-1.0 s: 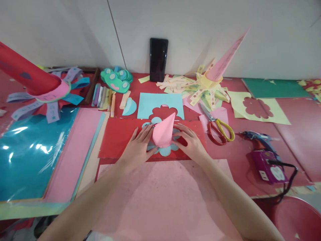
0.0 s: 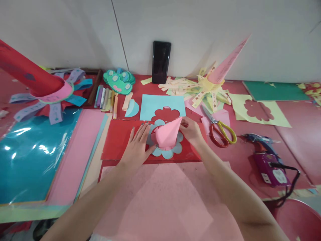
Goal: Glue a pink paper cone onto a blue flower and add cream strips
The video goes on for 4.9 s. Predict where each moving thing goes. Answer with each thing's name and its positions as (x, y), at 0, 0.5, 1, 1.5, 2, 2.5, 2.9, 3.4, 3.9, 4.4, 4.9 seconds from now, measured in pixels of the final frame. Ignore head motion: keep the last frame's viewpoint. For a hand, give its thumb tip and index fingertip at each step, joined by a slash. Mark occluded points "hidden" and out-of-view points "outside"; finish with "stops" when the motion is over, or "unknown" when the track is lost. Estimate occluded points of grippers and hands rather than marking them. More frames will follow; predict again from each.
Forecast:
blue paper flower: (165, 149) (164, 149) (166, 150) (166, 151) (168, 152) (170, 153) (170, 154) (169, 154) (168, 155) (166, 153) (164, 154)
left hand: (156, 143)/(152, 125) (148, 136)/(145, 126) (146, 134)/(146, 137) (148, 137)/(147, 139) (157, 143)/(157, 128) (162, 150)/(160, 131) (162, 150)/(160, 131) (162, 150)/(160, 131) (160, 151)/(161, 131) stops
right hand: (175, 122)/(175, 122) (176, 124)/(176, 125) (177, 124)/(175, 125) (177, 127)/(177, 127) (179, 124)/(179, 126) (182, 132)/(182, 130) (180, 149)/(179, 147) (179, 151)/(178, 147) (184, 149)/(179, 144) (188, 139)/(177, 128) (183, 139)/(172, 126)

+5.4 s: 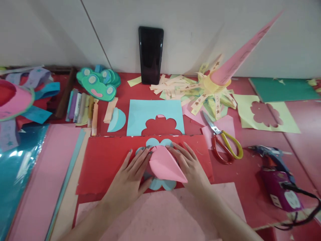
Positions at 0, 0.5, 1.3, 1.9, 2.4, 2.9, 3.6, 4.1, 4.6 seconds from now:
blue hot glue gun: (271, 154) (271, 154) (271, 154) (271, 147) (272, 140) (250, 162) (193, 187) (199, 174) (198, 175)
left hand: (151, 175)/(154, 153) (152, 174)/(155, 153) (154, 187)/(147, 162) (143, 186)/(142, 167) (141, 193)/(139, 172) (147, 205)/(147, 182) (146, 216)/(154, 202) (163, 215)/(165, 194) (165, 207)/(166, 187)
right hand: (178, 162)/(166, 148) (185, 166)/(178, 156) (221, 158)/(223, 146) unknown

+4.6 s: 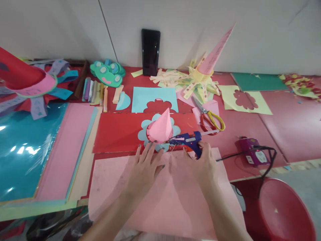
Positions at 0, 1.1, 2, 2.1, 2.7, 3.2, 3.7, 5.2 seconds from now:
blue paper flower: (160, 144) (160, 144) (160, 142) (160, 142) (160, 144) (160, 143) (159, 140) (158, 135)
blue hot glue gun: (188, 140) (186, 142) (191, 142) (189, 141) (188, 142) (195, 141) (205, 141) (193, 140)
left hand: (162, 162)/(162, 150) (162, 161)/(163, 149) (169, 163)/(162, 147) (165, 161)/(159, 146) (164, 161)/(162, 148) (164, 161)/(164, 149) (159, 151)/(165, 149) (161, 143)/(161, 145)
right hand: (186, 149)/(195, 144) (188, 151)/(194, 148) (188, 151)/(197, 148) (187, 151)/(196, 148) (188, 151)/(195, 148) (192, 151)/(201, 148) (201, 150)/(210, 148) (196, 149)/(201, 146)

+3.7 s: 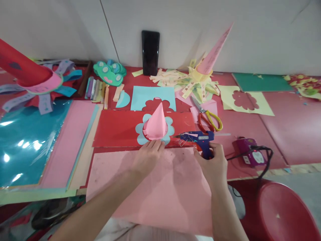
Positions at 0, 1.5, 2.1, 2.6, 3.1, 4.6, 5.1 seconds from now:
blue hot glue gun: (199, 139) (188, 137) (189, 136) (218, 126) (213, 122) stops
left hand: (154, 148)/(161, 146) (157, 140)/(157, 142) (157, 140)/(157, 142) (159, 140)/(158, 143) (149, 136)/(150, 134) (138, 132)/(137, 127) (137, 133)/(138, 127)
right hand: (195, 148)/(205, 146) (190, 147)/(196, 144) (189, 145)/(197, 143) (217, 133)/(222, 136) (217, 124)/(218, 128) (170, 122)/(173, 126) (169, 122)/(171, 128)

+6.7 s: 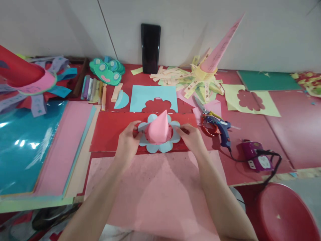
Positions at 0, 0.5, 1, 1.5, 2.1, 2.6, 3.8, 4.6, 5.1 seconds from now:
pink paper cone: (159, 129) (158, 129) (161, 132) (162, 129) (155, 123) stops
blue paper flower: (159, 145) (157, 146) (160, 150) (164, 146) (157, 141) (153, 141) (154, 141) (156, 141) (157, 141)
left hand: (140, 132)/(141, 123) (139, 132)/(139, 122) (144, 138)/(149, 127) (167, 140)/(155, 111) (157, 136)/(147, 103) (135, 128)/(131, 118) (135, 128)/(135, 130) (138, 128)/(137, 128) (149, 135)/(148, 117)
right hand: (176, 127)/(178, 133) (174, 128)/(177, 134) (174, 128)/(177, 135) (173, 126)/(175, 133) (171, 125)/(172, 130) (171, 126)/(172, 130) (173, 126)/(173, 130) stops

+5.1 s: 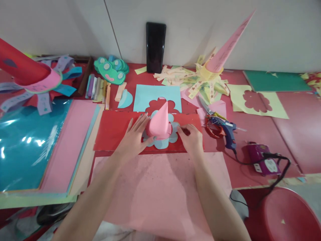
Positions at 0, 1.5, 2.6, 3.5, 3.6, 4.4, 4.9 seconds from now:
right hand: (179, 127)/(179, 131) (178, 126)/(180, 129) (163, 139)/(178, 121) unknown

